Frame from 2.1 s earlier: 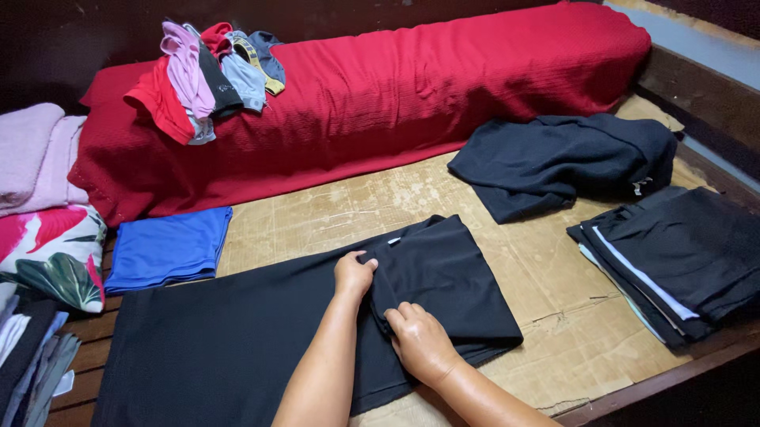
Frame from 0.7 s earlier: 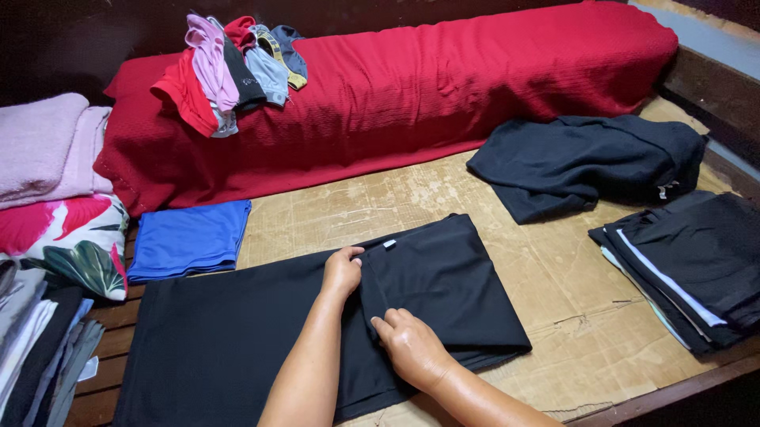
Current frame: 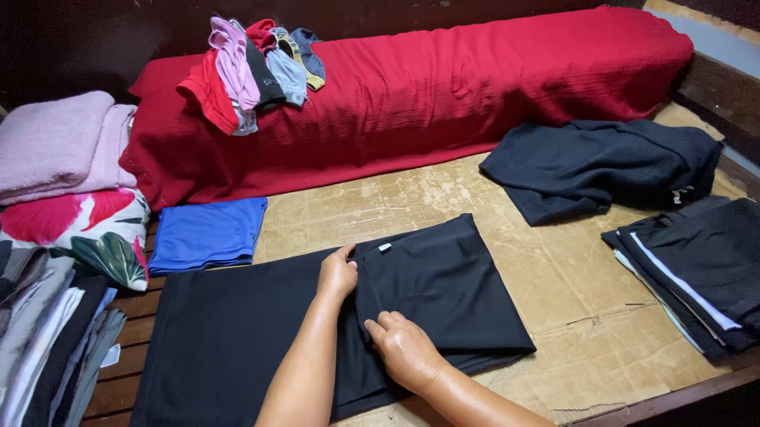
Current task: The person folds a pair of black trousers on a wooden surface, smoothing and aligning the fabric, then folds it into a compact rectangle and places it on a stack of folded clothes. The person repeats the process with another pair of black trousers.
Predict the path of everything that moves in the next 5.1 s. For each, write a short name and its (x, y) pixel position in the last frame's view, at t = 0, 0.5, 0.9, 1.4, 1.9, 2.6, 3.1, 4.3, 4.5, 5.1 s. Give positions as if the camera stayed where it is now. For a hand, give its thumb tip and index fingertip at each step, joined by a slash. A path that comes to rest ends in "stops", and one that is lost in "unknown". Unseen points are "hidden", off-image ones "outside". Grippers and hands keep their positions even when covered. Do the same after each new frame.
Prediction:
black trousers: (348, 326) (344, 328) (343, 328) (326, 327) (322, 325) (323, 336) (352, 321) (350, 321) (347, 326) (387, 315)
left hand: (354, 262)/(351, 243) (348, 263)/(345, 242) (347, 263)/(343, 243) (408, 315)/(390, 278) (402, 377)/(359, 307) (251, 340)/(213, 323) (187, 354)/(152, 347) (175, 368)/(143, 368) (164, 379)/(175, 364) (275, 288)/(284, 271)
right hand: (380, 343)/(368, 324) (372, 346)/(360, 328) (372, 351)/(356, 330) (412, 296)/(417, 259) (417, 298)/(429, 262) (323, 349)/(329, 305) (288, 328)/(304, 284) (265, 346)/(283, 297) (245, 405)/(254, 347) (315, 273)/(301, 276)

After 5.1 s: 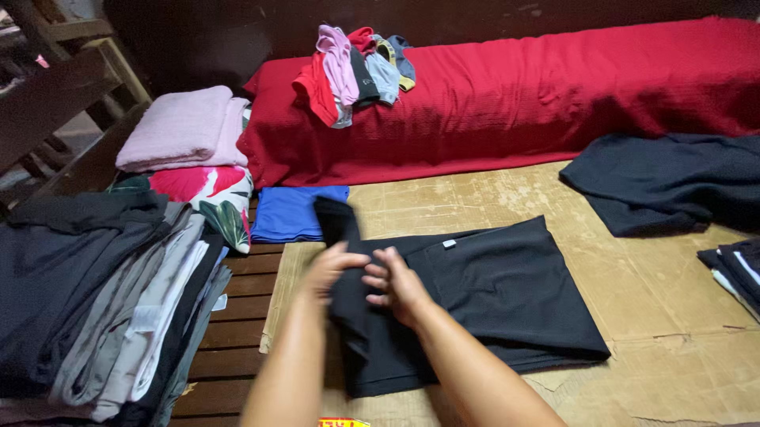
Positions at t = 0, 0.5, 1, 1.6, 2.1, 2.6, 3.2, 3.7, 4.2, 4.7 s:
black trousers: (457, 302) (465, 299) (494, 293) (485, 281) (493, 305) (504, 305) (501, 304) (461, 309) (422, 310) (392, 316)
left hand: (362, 259)/(368, 247) (450, 323)/(452, 281) (570, 333)/(559, 294) (542, 296)/(524, 261) (459, 268)/(435, 240) (457, 294)/(426, 263) (443, 303)/(431, 300) (396, 308)/(398, 291) (355, 312)/(350, 303) (328, 320)/(331, 305)
right hand: (392, 255)/(377, 257) (444, 262)/(436, 230) (553, 267)/(545, 239) (543, 260)/(547, 231) (493, 274)/(507, 245) (541, 275)/(571, 251) (553, 276)/(569, 280) (519, 280)/(508, 269) (479, 287)/(476, 280) (449, 287)/(436, 246)

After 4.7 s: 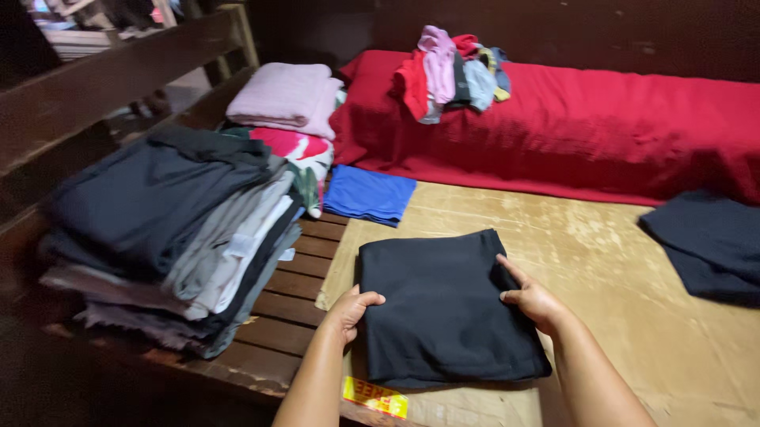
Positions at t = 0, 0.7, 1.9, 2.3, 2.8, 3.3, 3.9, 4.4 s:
black trousers: (445, 311) (374, 282) (179, 174) (180, 191) (184, 199) (174, 196) (171, 201) (171, 201)
left hand: (381, 299)/(384, 287) (306, 291)/(268, 246) (78, 210)/(21, 164) (108, 229)/(49, 205) (140, 175)/(92, 156) (152, 194)/(109, 188) (320, 243)/(286, 207) (437, 281)/(419, 242)
right hand: (503, 300)/(497, 258) (419, 241)/(396, 227) (240, 93)/(213, 67) (238, 124)/(225, 99) (156, 175)/(165, 139) (211, 185)/(215, 154) (332, 244)/(343, 201) (439, 278)/(456, 238)

